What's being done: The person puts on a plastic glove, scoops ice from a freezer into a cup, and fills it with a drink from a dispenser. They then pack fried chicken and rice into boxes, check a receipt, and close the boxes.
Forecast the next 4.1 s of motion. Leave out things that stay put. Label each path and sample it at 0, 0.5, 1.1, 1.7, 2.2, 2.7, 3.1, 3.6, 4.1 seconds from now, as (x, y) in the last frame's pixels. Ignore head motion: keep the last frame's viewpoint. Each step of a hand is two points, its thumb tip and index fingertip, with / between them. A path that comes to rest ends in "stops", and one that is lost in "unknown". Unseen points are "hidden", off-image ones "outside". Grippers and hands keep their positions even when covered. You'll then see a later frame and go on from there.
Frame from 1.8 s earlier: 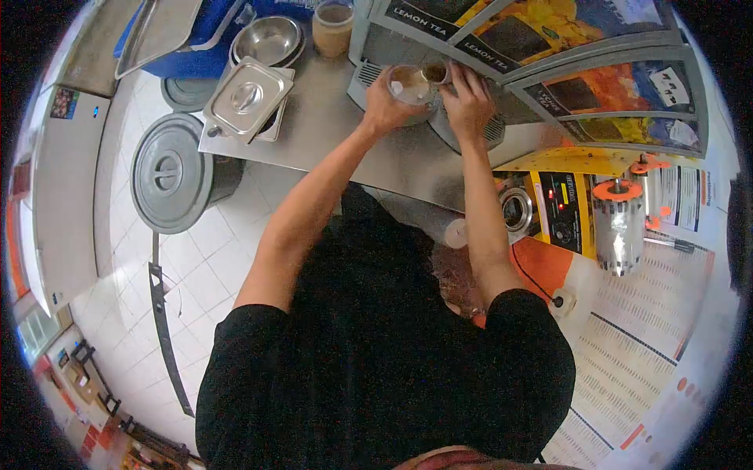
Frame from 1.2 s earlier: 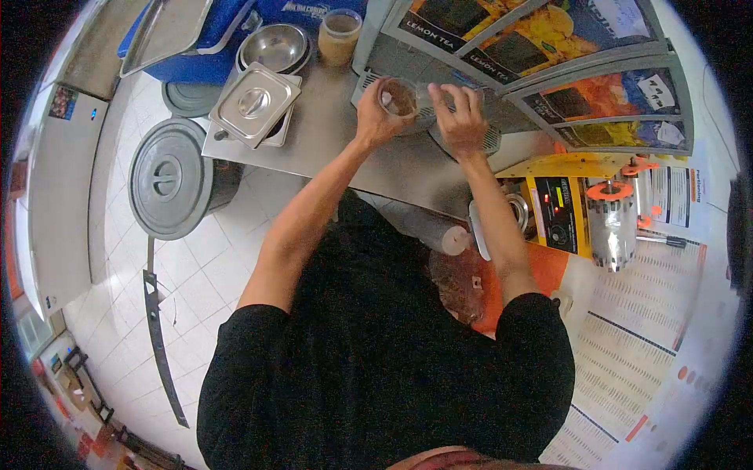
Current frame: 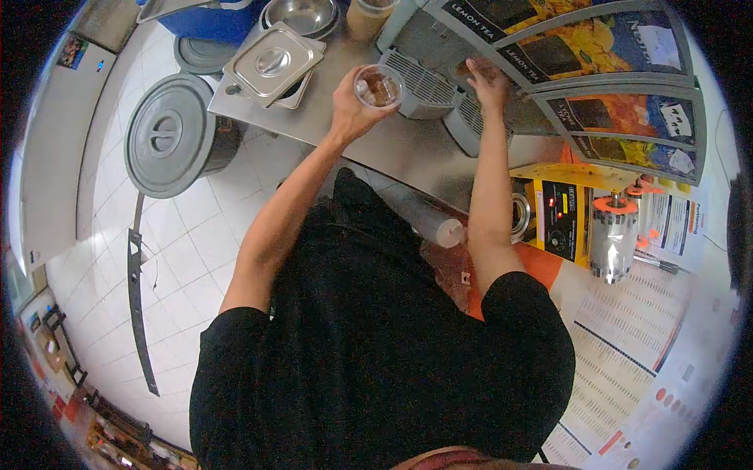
clear plastic drink cup: (379, 88) (384, 88) (390, 88) (395, 94) (531, 209) (533, 227) (524, 223) hidden hidden
small clear measuring cup: (476, 73) (479, 76) (430, 86) (450, 73) hidden hidden hidden hidden hidden
metal cup sealer tray: (518, 216) (518, 216) (518, 216) (518, 216) (518, 216) (511, 238) (510, 233) (518, 213) (525, 216)
left hand: (397, 105)/(376, 70) (404, 104)/(381, 71) (410, 107)/(391, 71) (417, 112)/(394, 72) (529, 229)/(552, 187) (528, 244)/(554, 215) (515, 237)/(545, 209) (606, 235)/(620, 231) (595, 246)/(627, 247)
right hand: (467, 61)/(471, 60) (465, 80)/(472, 74) (440, 91)/(424, 76) (434, 73)/(452, 69) (455, 230)/(461, 229) (483, 238)/(470, 230) (486, 239)/(471, 226) (508, 211)/(506, 210) (503, 226)/(505, 227)

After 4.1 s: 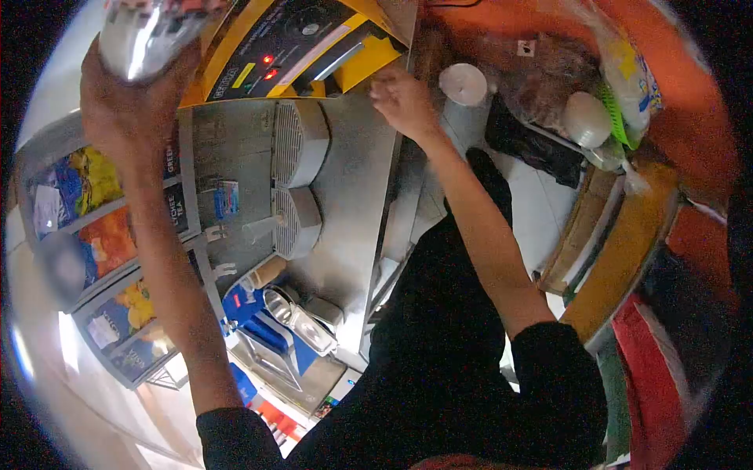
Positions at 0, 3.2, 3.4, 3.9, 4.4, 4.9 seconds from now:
clear plastic drink cup: hidden hidden hidden (360, 87) (355, 95) (417, 222)
metal cup sealer tray: (339, 61) hidden (332, 73) (364, 106) stops

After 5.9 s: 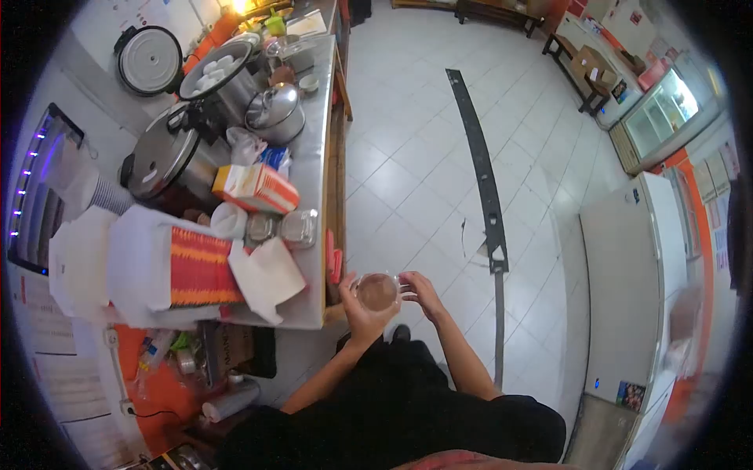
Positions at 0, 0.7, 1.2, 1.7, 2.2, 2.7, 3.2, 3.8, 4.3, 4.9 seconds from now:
clear plastic drink cup: (376, 293) (434, 83) (398, 7) outside outside stops
left hand: (397, 298)/(355, 272) (440, 75)/(425, 60) (354, 38)/(346, 45) outside outside outside outside outside outside outside/(314, 2)
right hand: (407, 274)/(399, 277) (424, 79)/(427, 74) (391, 4)/(394, 1) outside outside outside outside stops

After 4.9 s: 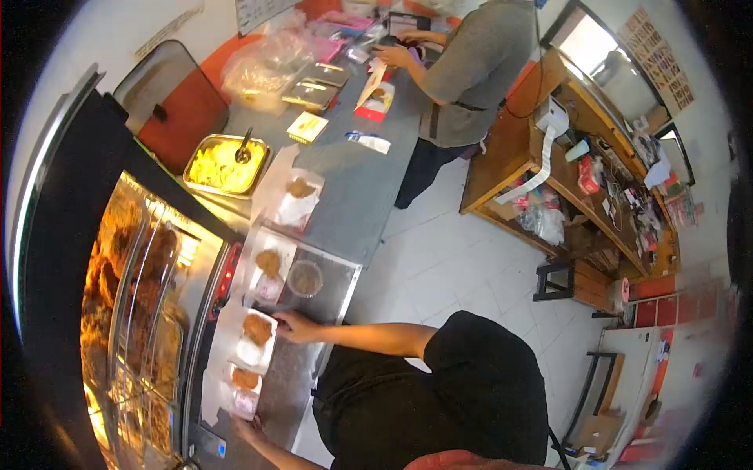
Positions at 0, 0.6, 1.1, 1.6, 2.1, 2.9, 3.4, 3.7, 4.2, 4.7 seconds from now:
paper receipt: hidden hidden hidden hidden (244, 358) (264, 366) (259, 381) (262, 387) (246, 380) (261, 375)
left hand: (229, 412)/(237, 407) (228, 412)/(237, 405) (231, 413)/(238, 405) (218, 401)/(214, 405) (262, 377)/(253, 377) (240, 394)/(225, 395) (261, 399)/(235, 393) (252, 401)/(223, 387) (220, 382)/(190, 376) (240, 392)/(228, 393)
right hand: (276, 330)/(270, 320) (275, 333)/(271, 317) (278, 333)/(271, 318) (276, 332)/(270, 315) (246, 368)/(250, 367) (263, 353)/(259, 351) (278, 350)/(273, 350) (285, 372)/(278, 371) (284, 388)/(278, 384) (278, 385)/(256, 365)

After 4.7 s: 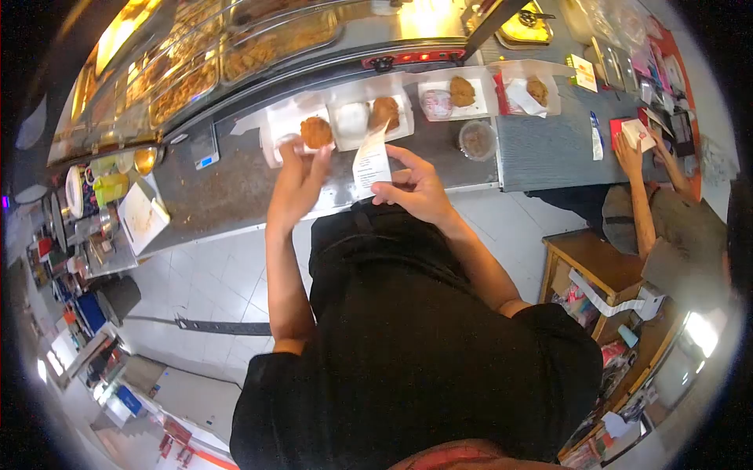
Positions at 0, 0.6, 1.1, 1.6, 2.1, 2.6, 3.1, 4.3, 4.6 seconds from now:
box of chicken and pink-wrapped rice: (299, 133) (299, 133) (299, 133) (299, 133) (299, 133) (299, 133) (295, 135) (379, 106) (374, 104)
box of chicken and white-wrapped rice: (368, 115) (369, 114) (358, 126) (357, 131) (349, 135) (365, 142) (394, 170) (369, 178) (344, 175)
paper receipt: (372, 164) (301, 176) (283, 165) (249, 167) (215, 177) (266, 189) (249, 127) hidden hidden
left hand: (327, 153)/(309, 138) (298, 184)/(287, 163) (292, 199)/(261, 156) (264, 215)/(225, 163) (233, 211)/(203, 177) (270, 205)/(256, 183) (259, 131)/(257, 135) (381, 102)/(376, 93) (288, 98)/(290, 92)
right hand: (377, 191)/(377, 150) (363, 160)/(360, 140) (346, 172)/(341, 157) (344, 178)/(337, 163) (361, 169)/(369, 160) (402, 158)/(411, 158) (437, 178)/(438, 161) (409, 179)/(409, 164) (380, 181)/(383, 165)

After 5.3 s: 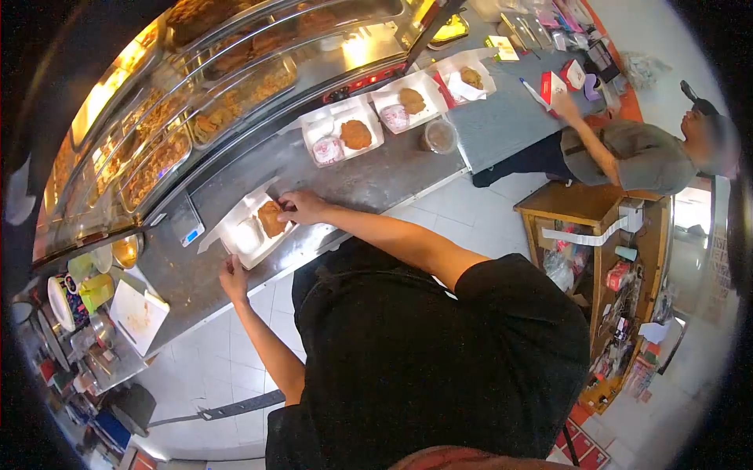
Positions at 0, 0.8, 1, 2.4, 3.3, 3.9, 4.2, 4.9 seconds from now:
box of chicken and white-wrapped rice: (258, 227) (230, 239) stops
clear plastic glove: hidden hidden hidden hidden hidden (107, 423) (120, 425) (172, 440)
left hand: (234, 255)/(237, 258) (202, 270)/(205, 270) (197, 285)/(203, 285) (222, 384)/(226, 388) (229, 444)/(234, 443) (114, 431)/(117, 435) (120, 425)/(120, 426) (195, 451)/(193, 451)
right hand: (279, 222)/(280, 205) (262, 231)/(270, 220) (271, 252)/(281, 244) (132, 374)/(132, 366) (78, 379)/(74, 372) (105, 419)/(105, 419) (120, 424)/(118, 420) (183, 449)/(171, 439)

